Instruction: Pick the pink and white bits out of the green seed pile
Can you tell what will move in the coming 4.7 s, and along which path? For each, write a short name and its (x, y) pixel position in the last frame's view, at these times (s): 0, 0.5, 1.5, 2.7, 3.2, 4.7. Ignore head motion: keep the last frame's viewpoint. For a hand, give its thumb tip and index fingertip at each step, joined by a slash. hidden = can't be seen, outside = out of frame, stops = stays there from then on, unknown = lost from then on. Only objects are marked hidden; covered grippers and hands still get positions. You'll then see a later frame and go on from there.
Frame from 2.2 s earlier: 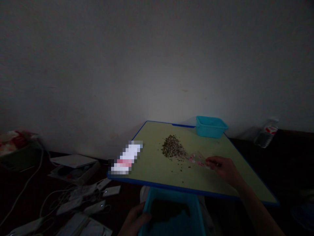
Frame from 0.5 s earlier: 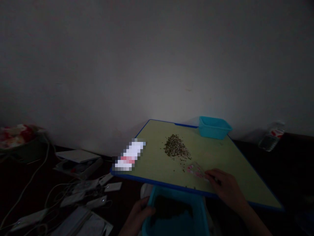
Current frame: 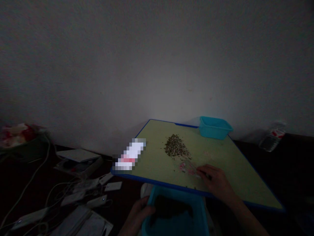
clear plastic scraper with pink and white pattern: (189, 168) (187, 172) (191, 181) (182, 179) (185, 174) (182, 136)
blue plastic tub holding green seeds: (175, 212) (174, 212) (178, 214) (170, 212) (170, 211) (169, 209)
left hand: (156, 207)/(158, 201) (154, 206)/(159, 200) (156, 204)/(157, 197) (150, 203)/(153, 198) stops
right hand: (201, 172)/(196, 171) (198, 173)/(193, 173) (203, 183)/(199, 183) (194, 181)/(190, 181) (197, 177)/(193, 176) (189, 140)/(187, 138)

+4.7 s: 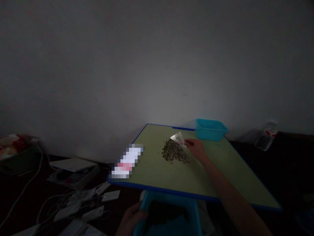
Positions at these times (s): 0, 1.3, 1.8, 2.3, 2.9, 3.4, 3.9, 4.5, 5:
clear plastic scraper with pink and white pattern: (179, 140) (180, 147) (180, 149) (177, 151) (174, 152) (172, 154) (171, 156) (171, 158) (170, 159)
right hand: (186, 143)/(184, 141) (186, 146)/(184, 145) (185, 148)/(182, 147) (184, 149)/(181, 147) (183, 151)/(180, 150) (182, 152)/(179, 151) (182, 154)/(178, 154) (181, 157)/(177, 157) (180, 159)/(177, 159)

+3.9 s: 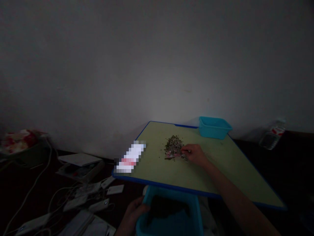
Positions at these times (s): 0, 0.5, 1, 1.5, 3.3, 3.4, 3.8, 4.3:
clear plastic scraper with pink and white pattern: (174, 153) (173, 155) (172, 157) (173, 159) (180, 161) stops
right hand: (184, 152)/(180, 151) (183, 154)/(180, 154) (182, 156)/(179, 157) (182, 158)/(180, 158) (188, 159)/(186, 159) stops

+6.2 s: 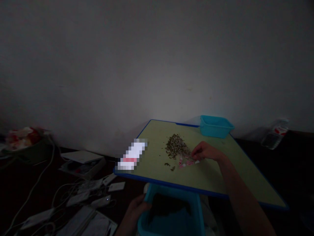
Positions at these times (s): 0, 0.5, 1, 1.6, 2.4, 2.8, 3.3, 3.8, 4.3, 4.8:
clear plastic scraper with pink and white pattern: (187, 161) (189, 163) (190, 173) (188, 171) (187, 170) (188, 168) (193, 162) (188, 167) (186, 168) (183, 169)
right hand: (195, 158)/(193, 158) (198, 163)/(196, 164) (204, 179)/(197, 176) (203, 178)/(197, 175) (201, 179)/(195, 176) (201, 177)/(196, 174) (206, 172)/(201, 168) (201, 173)/(196, 171) (200, 175)/(194, 172) (198, 175)/(192, 172)

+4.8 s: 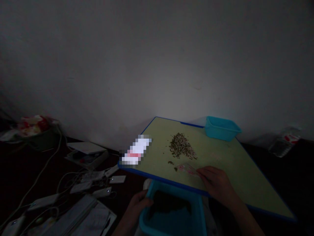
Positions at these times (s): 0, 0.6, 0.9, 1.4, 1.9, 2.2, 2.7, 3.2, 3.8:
clear plastic scraper with pink and white pattern: (187, 168) (188, 170) (187, 171) (185, 176) (183, 176) (184, 172) (186, 167) (189, 162) (183, 160)
right hand: (202, 176)/(196, 173) (202, 174)/(196, 171) (202, 175)/(195, 173) (196, 177)/(191, 177) (197, 179)/(191, 176) (198, 178)/(192, 174) (199, 178)/(194, 173) (201, 170)/(196, 165) (193, 165)/(188, 162)

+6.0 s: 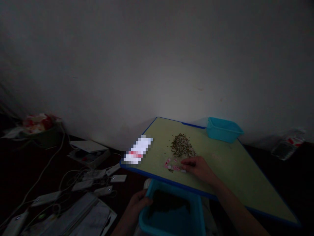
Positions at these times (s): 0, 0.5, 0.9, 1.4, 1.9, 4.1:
clear plastic scraper with pink and white pattern: (174, 165) (179, 166) (175, 170) (184, 163) (190, 158) (190, 162)
right hand: (185, 167)/(181, 164) (190, 169)/(186, 166) (188, 176)/(183, 173) (196, 166)/(191, 163) (202, 163)/(198, 160) (201, 166)/(197, 163)

